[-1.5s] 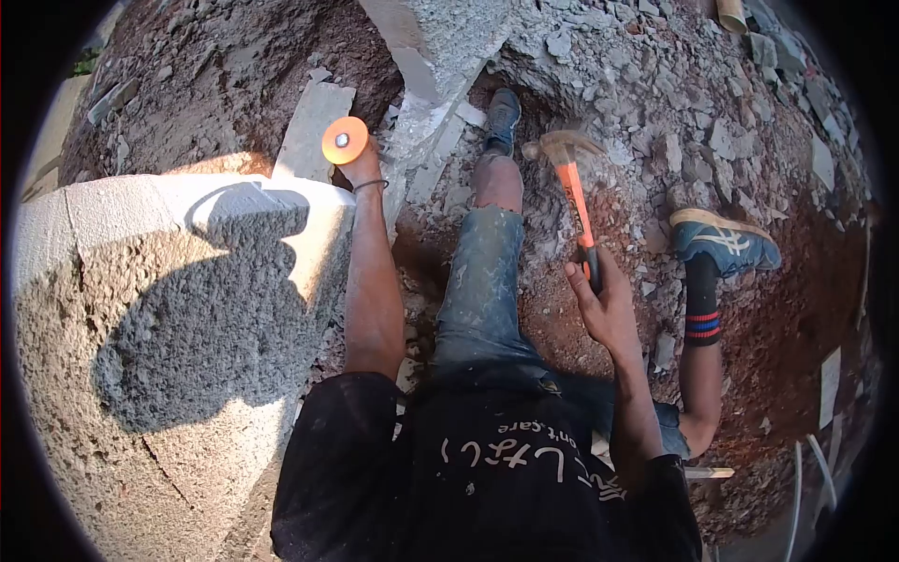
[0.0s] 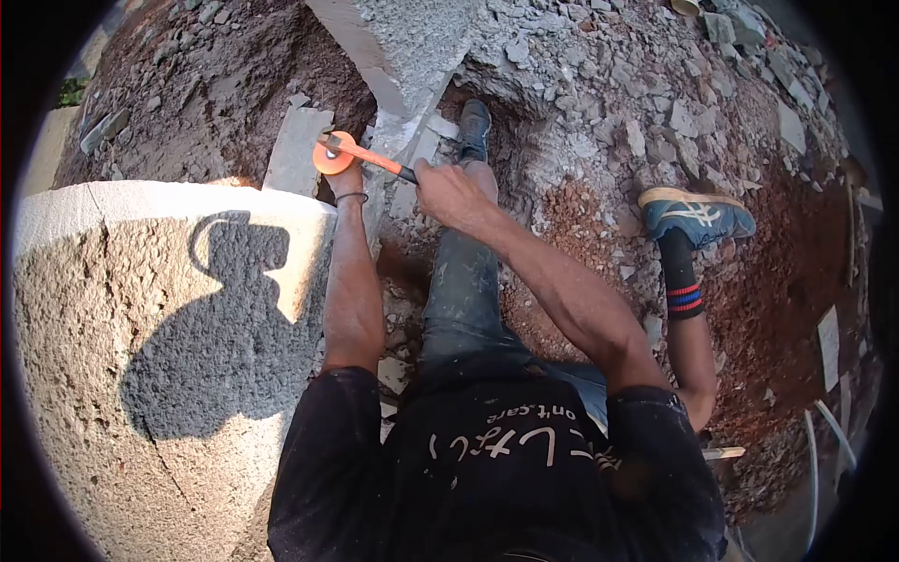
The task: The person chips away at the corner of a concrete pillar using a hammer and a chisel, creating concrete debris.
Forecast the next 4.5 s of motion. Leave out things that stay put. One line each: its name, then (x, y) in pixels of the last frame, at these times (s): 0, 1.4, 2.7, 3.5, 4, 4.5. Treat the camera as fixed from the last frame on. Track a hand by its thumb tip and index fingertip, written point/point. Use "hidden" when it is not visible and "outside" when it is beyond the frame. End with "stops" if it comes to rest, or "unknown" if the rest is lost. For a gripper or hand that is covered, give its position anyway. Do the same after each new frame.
orange and black claw hammer: (372, 157) (308, 29) (323, 98) (357, 136) (343, 115) (351, 124)
right hand: (412, 182)/(425, 177) (356, 114)/(365, 95) (395, 154)/(397, 147) (416, 162)/(411, 154) (405, 156)/(403, 142) (408, 165)/(411, 155)

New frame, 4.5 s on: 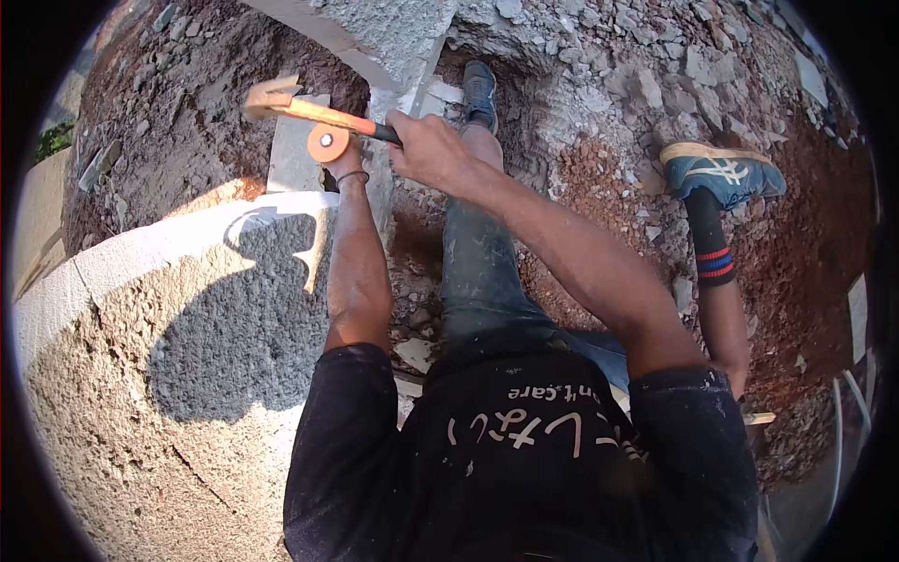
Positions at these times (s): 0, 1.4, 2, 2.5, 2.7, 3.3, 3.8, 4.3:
orange and black claw hammer: (329, 117) (296, 42) (332, 122) (302, 100) (287, 73) (250, 24) (291, 27) (189, 69)
right hand: (398, 149)/(399, 137) (315, 106)/(323, 92) (401, 154)/(397, 140) (365, 138)/(370, 122) (370, 116)/(373, 102) (281, 52)/(280, 39) (310, 54)/(308, 36) (299, 95)/(300, 77)

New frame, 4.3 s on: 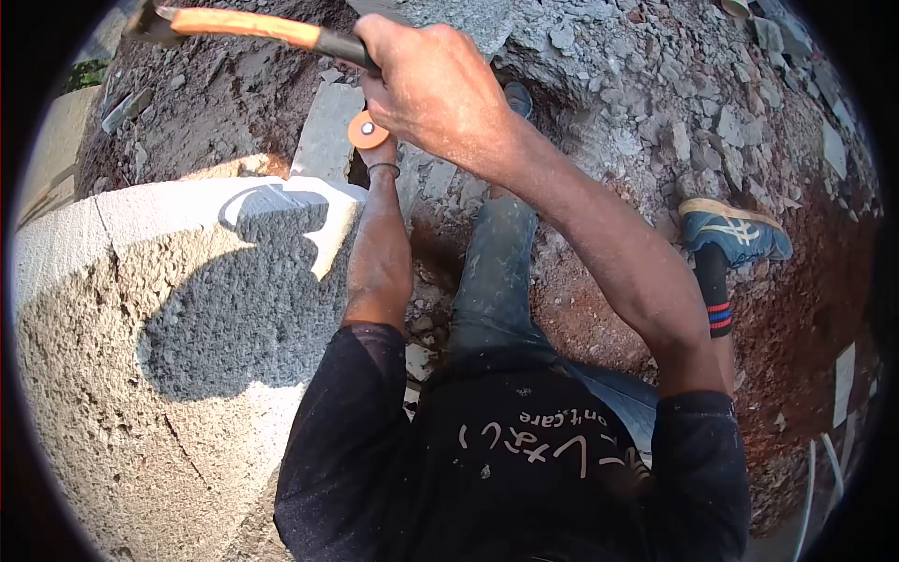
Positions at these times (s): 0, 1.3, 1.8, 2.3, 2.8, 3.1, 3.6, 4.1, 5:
chisel with round orange hand guard: (367, 131) (368, 132) (368, 132) (372, 131) (373, 130) (371, 136) (376, 134) (438, 169) (353, 122)
orange and black claw hammer: (267, 28) (416, 140) (423, 140) (431, 141) (441, 137) outside outside (484, 92) (562, 167)
left hand: (391, 123)/(379, 114) (394, 127)/(383, 116) (396, 125)/(377, 111) (396, 126)/(383, 116) (396, 119)/(384, 109) (399, 122)/(386, 110) (402, 126)/(385, 112) (425, 155)/(435, 150) (365, 117)/(366, 115)
right hand: (374, 86)/(378, 69) (466, 175)/(464, 163) (471, 172)/(464, 161) (476, 179)/(476, 169) (478, 172)/(478, 161) (402, 38)/(417, 21) (440, 78)/(449, 66) (517, 167)/(522, 160) (563, 235)/(571, 235)

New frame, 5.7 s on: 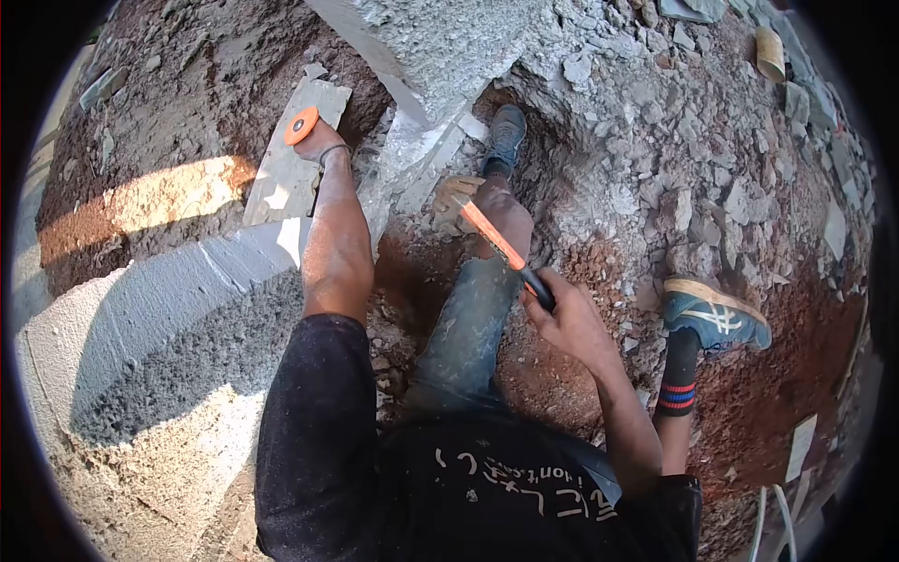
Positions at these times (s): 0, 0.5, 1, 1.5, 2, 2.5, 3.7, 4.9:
chisel with round orange hand guard: (302, 126) (307, 129) (299, 138) (310, 135) (313, 134) (316, 133) (314, 133) (321, 149)
orange and black claw hammer: (490, 236) (472, 187) (334, 94) (192, 109) (179, 109) (258, 90) (233, 11) (317, 60)
left hand: (309, 113)/(312, 121) (309, 117)/(310, 124) (311, 123)/(307, 128) (334, 116)/(319, 121) (333, 112)/(325, 115) (332, 125)/(325, 131) (332, 118)/(325, 121) (335, 138)/(320, 141)
right hand: (531, 300)/(537, 287) (508, 263)/(519, 250) (395, 171)/(413, 158) (245, 153)/(280, 136) (235, 155)/(277, 147) (301, 138)/(339, 133) (278, 92)/(324, 85) (381, 133)/(421, 145)

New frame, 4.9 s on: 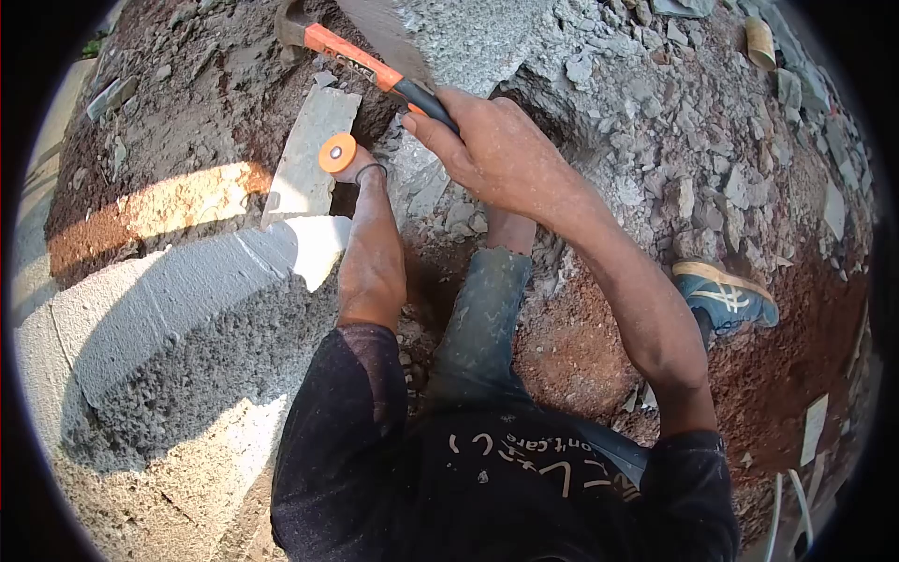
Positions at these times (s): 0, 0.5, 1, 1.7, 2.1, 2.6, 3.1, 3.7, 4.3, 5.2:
chisel with round orange hand guard: (337, 153) (402, 204) (417, 303) (364, 319) (363, 317) (369, 321) (387, 238) (395, 178) (398, 189) (388, 188)
orange and black claw hammer: (360, 60) (397, 149) (637, 378) (638, 375) (637, 369) (637, 369) (631, 361) (665, 356) (634, 301) (607, 356)
left hand: (351, 142)/(336, 146) (420, 186)/(411, 169) (431, 304)/(429, 291) (388, 315)/(385, 314) (386, 315)/(386, 305) (393, 321)/(390, 314) (418, 251)/(413, 242) (417, 192)/(407, 175) (416, 202)/(406, 181) (405, 195)/(396, 177)
right hand: (420, 126)/(452, 138) (476, 209)/(505, 194) (638, 409)/(643, 415) (635, 407)/(632, 402) (630, 400)/(628, 397) (633, 401)/(631, 400) (621, 394)/(630, 393) (632, 411)/(626, 392) (551, 377)/(567, 344) (517, 430)/(540, 389)

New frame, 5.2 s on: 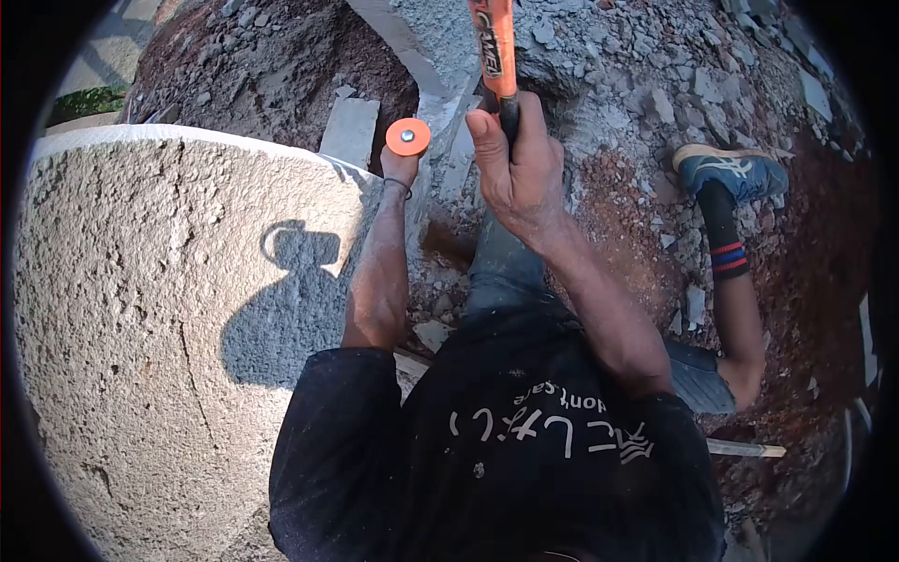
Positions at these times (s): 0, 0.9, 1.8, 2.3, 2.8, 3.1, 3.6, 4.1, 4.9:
orange and black claw hammer: (496, 49) (493, 59) (440, 113) (442, 100) (420, 133) (452, 69) (483, 46) (499, 39) (417, 20)
right hand: (471, 119)/(492, 117) (476, 112)/(502, 127) (487, 185)/(495, 170) (492, 158)/(497, 142) (483, 185)/(482, 167) (450, 127)/(462, 114) (455, 96)/(473, 90) (450, 85)/(466, 69) (484, 91)/(488, 75)

